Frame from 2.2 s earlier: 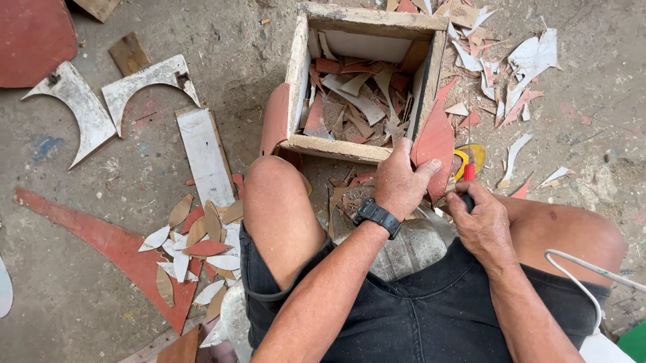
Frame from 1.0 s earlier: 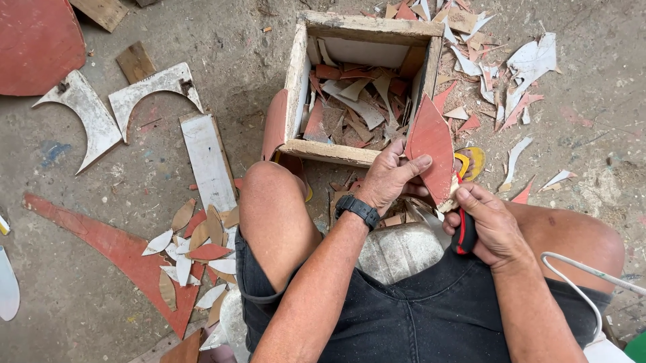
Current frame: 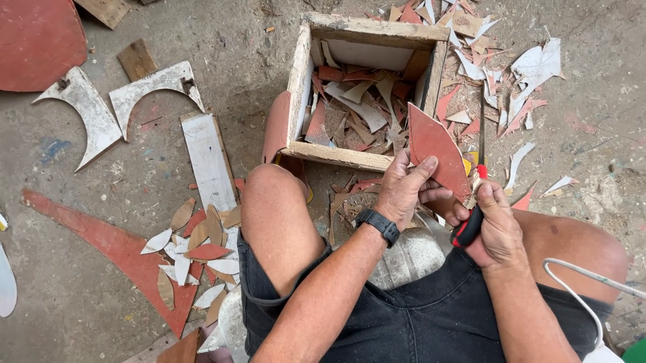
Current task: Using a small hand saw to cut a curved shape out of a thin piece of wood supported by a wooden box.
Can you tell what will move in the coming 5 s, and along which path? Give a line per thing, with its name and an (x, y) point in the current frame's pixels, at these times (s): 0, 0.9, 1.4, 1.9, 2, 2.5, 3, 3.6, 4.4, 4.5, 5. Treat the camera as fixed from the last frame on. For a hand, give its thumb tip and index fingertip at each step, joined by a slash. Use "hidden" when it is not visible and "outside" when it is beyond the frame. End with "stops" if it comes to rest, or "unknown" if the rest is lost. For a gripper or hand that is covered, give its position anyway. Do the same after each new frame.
small hand saw with red and black handle: (481, 163) (524, 165) (499, 167) (455, 174) (466, 163) (453, 159) (434, 182) (433, 181) (423, 163) (421, 154) (419, 156)
thin red leaf-shaped wood piece: (437, 152) (423, 172) (451, 170) (410, 158) (402, 161) (414, 151) (412, 160) stops
left hand: (435, 159)/(430, 156) (418, 173)/(419, 151) (401, 142)/(386, 134) (396, 132)/(393, 136) (397, 134)/(390, 129) (407, 109)/(402, 121) (405, 118)/(397, 126) stops
right hand: (484, 186)/(477, 188) (477, 182)/(493, 161) (493, 172)/(499, 174) (438, 192)/(452, 168) (445, 196)/(473, 157) (453, 201)/(468, 162) (439, 217)/(449, 185) (438, 210)/(444, 182) (427, 187)/(432, 166) (425, 175)/(427, 156) (424, 176)/(427, 159)

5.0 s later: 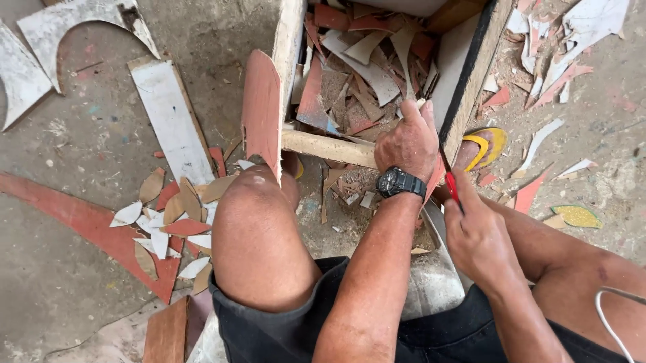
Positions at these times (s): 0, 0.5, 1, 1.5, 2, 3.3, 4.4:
small hand saw with red and black handle: (448, 171) (454, 190) (444, 160) (452, 178) (442, 155) (469, 223) (448, 170)
left hand: (427, 107)/(415, 114) (425, 104)/(414, 111) (430, 104)/(417, 115) (428, 104)/(416, 115) (430, 103)/(416, 112) (430, 102)/(416, 113) (449, 111)/(416, 96)
right hand: (453, 204)/(455, 173) (459, 227)/(463, 191) (445, 194)/(455, 162) (454, 213)/(461, 176) (443, 179)/(448, 150) (476, 272)/(487, 226) (450, 202)/(457, 168)

